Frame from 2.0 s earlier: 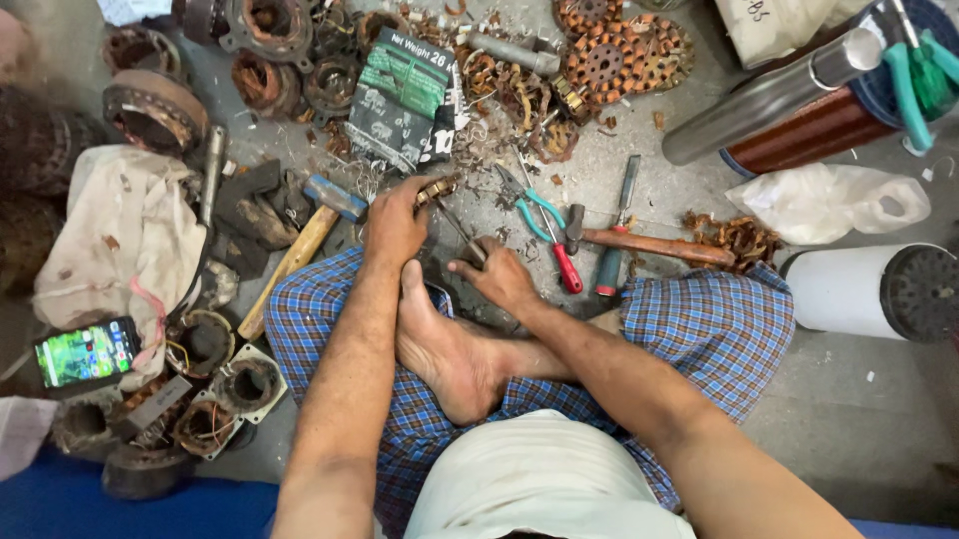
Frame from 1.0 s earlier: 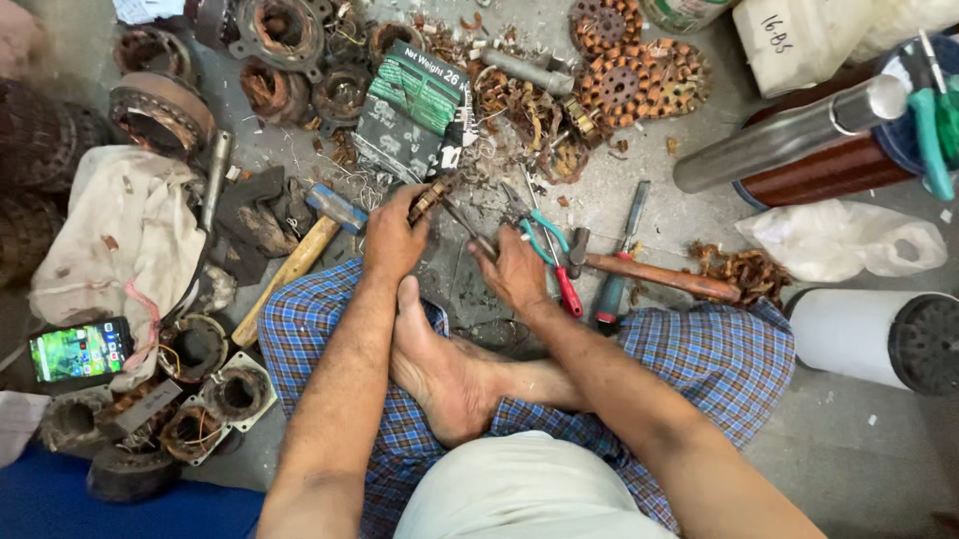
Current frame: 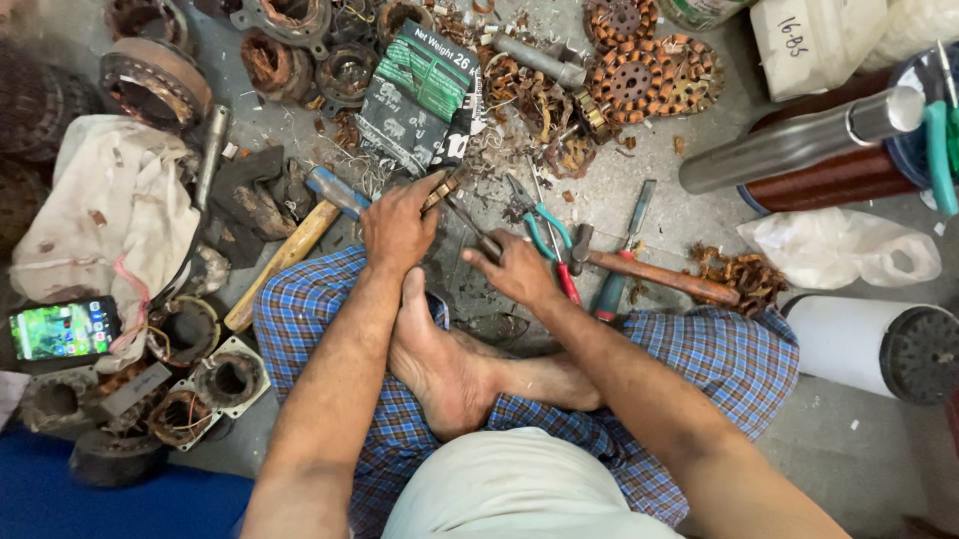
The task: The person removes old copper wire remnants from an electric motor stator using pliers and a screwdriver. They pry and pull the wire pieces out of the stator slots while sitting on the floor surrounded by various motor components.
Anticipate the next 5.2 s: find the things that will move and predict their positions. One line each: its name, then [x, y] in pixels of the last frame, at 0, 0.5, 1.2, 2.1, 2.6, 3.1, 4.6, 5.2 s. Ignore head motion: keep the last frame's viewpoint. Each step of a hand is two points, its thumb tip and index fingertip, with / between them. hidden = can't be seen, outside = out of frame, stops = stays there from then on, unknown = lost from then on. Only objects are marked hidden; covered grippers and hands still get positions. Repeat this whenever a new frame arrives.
right hand: [463, 257]/[489, 246] [478, 238]/[503, 231] [485, 252]/[500, 258] [480, 238]/[497, 236] [492, 253]/[514, 262] [473, 252]/[492, 243] [484, 259]/[494, 255] [469, 245]/[491, 252]

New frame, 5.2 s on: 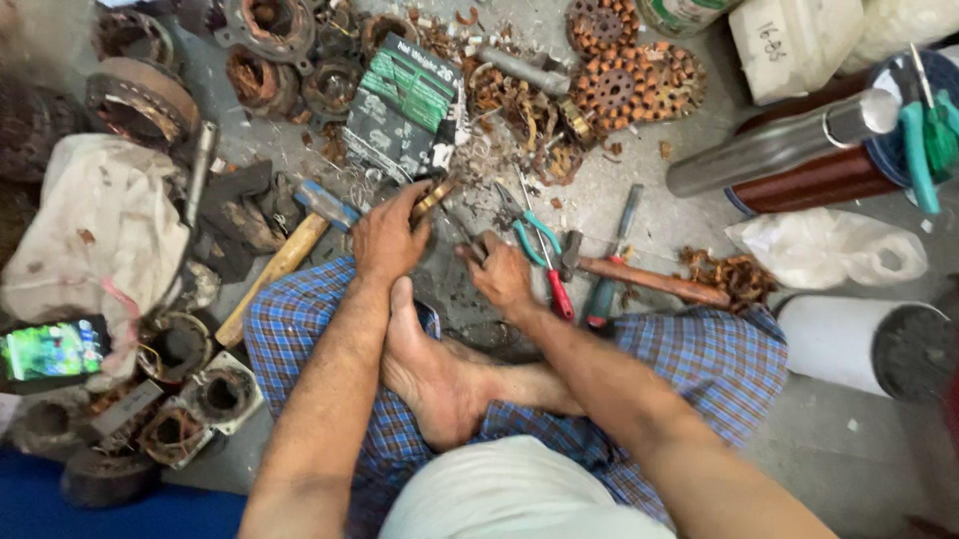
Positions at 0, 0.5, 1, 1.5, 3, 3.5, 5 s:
dark rusty metal pliers: [469, 241] [476, 234] [476, 241] [477, 240] [484, 240] [486, 244] [490, 236]
right hand: [458, 252]/[480, 257] [468, 248]/[489, 259] [472, 258]/[491, 262] [475, 257]/[488, 258] [479, 257]/[489, 267] [477, 257]/[489, 253] [484, 252]/[499, 268]

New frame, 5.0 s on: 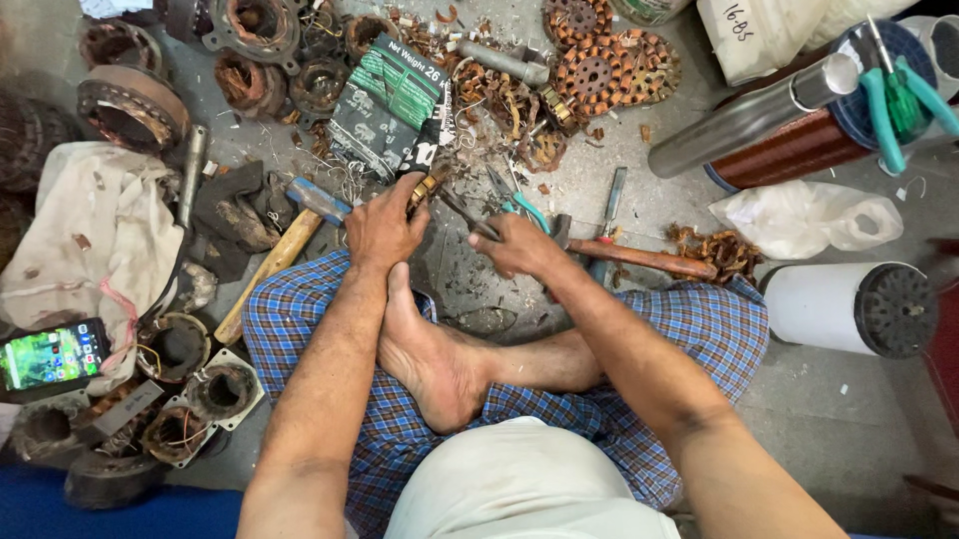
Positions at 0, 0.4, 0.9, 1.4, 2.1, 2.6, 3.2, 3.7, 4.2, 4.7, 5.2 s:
small round motor stator: [424, 187] [429, 199] [438, 217] [439, 219] [446, 219] [449, 222] [446, 203] [439, 186] [442, 189] [435, 194] [431, 189]
dark rusty metal pliers: [475, 225] [475, 246] [496, 214] [483, 234] [483, 225] [503, 217] [525, 193] [490, 235] [488, 236] [482, 242] [469, 238]
left hand: [425, 208]/[418, 173] [426, 221]/[423, 182] [429, 229]/[413, 166] [451, 246]/[402, 146] [456, 248]/[399, 140] [459, 245]/[406, 143] [453, 228]/[436, 170] [435, 200]/[429, 176] [428, 205]/[431, 180] [424, 206]/[433, 176] [426, 209]/[434, 167]
right hand: [470, 240]/[487, 256] [476, 266]/[488, 274] [487, 230]/[498, 225] [502, 253]/[507, 254] [504, 241]/[502, 241] [530, 241]/[524, 231] [528, 228]/[520, 220] [493, 264]/[488, 248] [483, 258]/[474, 242] [474, 258]/[477, 252] [448, 263]/[478, 250]

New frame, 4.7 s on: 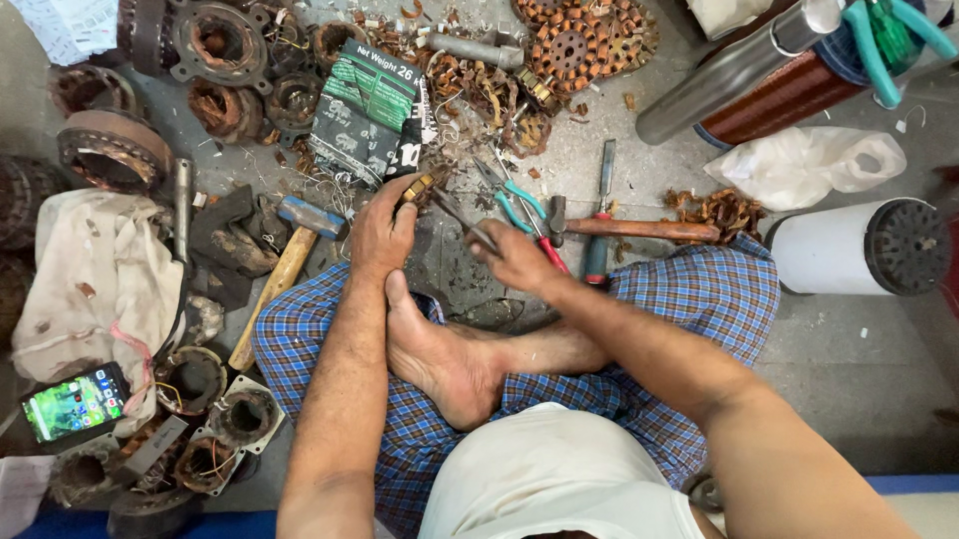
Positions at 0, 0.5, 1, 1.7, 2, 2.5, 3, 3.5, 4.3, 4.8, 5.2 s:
left hand: [408, 204]/[414, 173] [411, 207]/[413, 164] [411, 208]/[397, 173] [413, 208]/[398, 176] [413, 205]/[397, 174] [419, 220]/[404, 175] [414, 217]/[414, 172] [417, 224]/[407, 175] [418, 213]/[411, 181] stops
right hand: [468, 249]/[470, 243] [442, 257]/[472, 241] [451, 241]/[467, 234] [464, 235]/[474, 244] [464, 248]/[469, 248] [464, 251]/[476, 247] [454, 246]/[459, 219] [445, 251]/[472, 238] [468, 250]/[471, 240] [464, 255]/[466, 241] [451, 254]/[470, 242]

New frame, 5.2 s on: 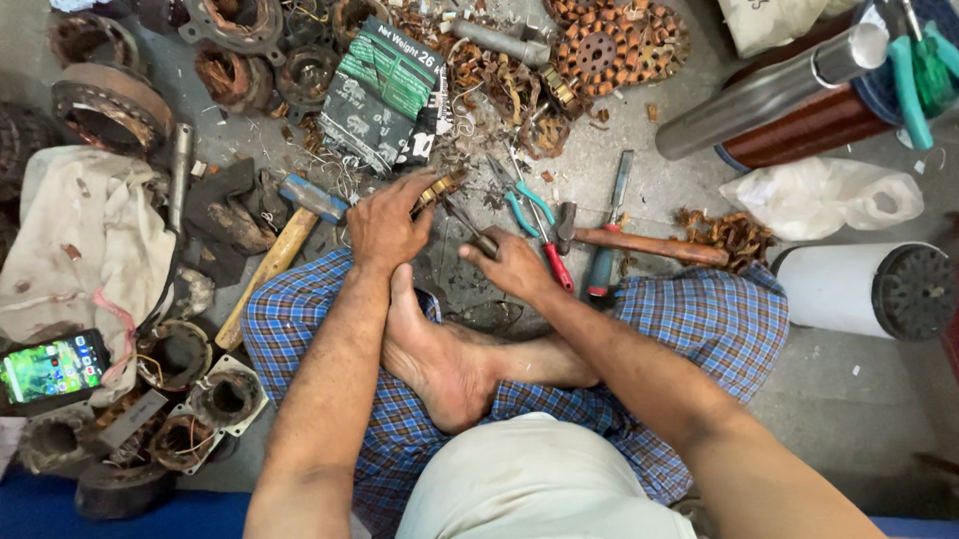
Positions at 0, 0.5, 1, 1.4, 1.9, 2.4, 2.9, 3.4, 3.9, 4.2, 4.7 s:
right hand: [463, 252]/[482, 241] [472, 240]/[499, 229] [485, 262]/[499, 271] [482, 250]/[493, 259] [479, 247]/[488, 232] [462, 258]/[485, 251] [472, 245]/[492, 251] [478, 255]/[492, 267] [469, 255]/[485, 269] [472, 248]/[480, 248] [464, 250]/[490, 243]

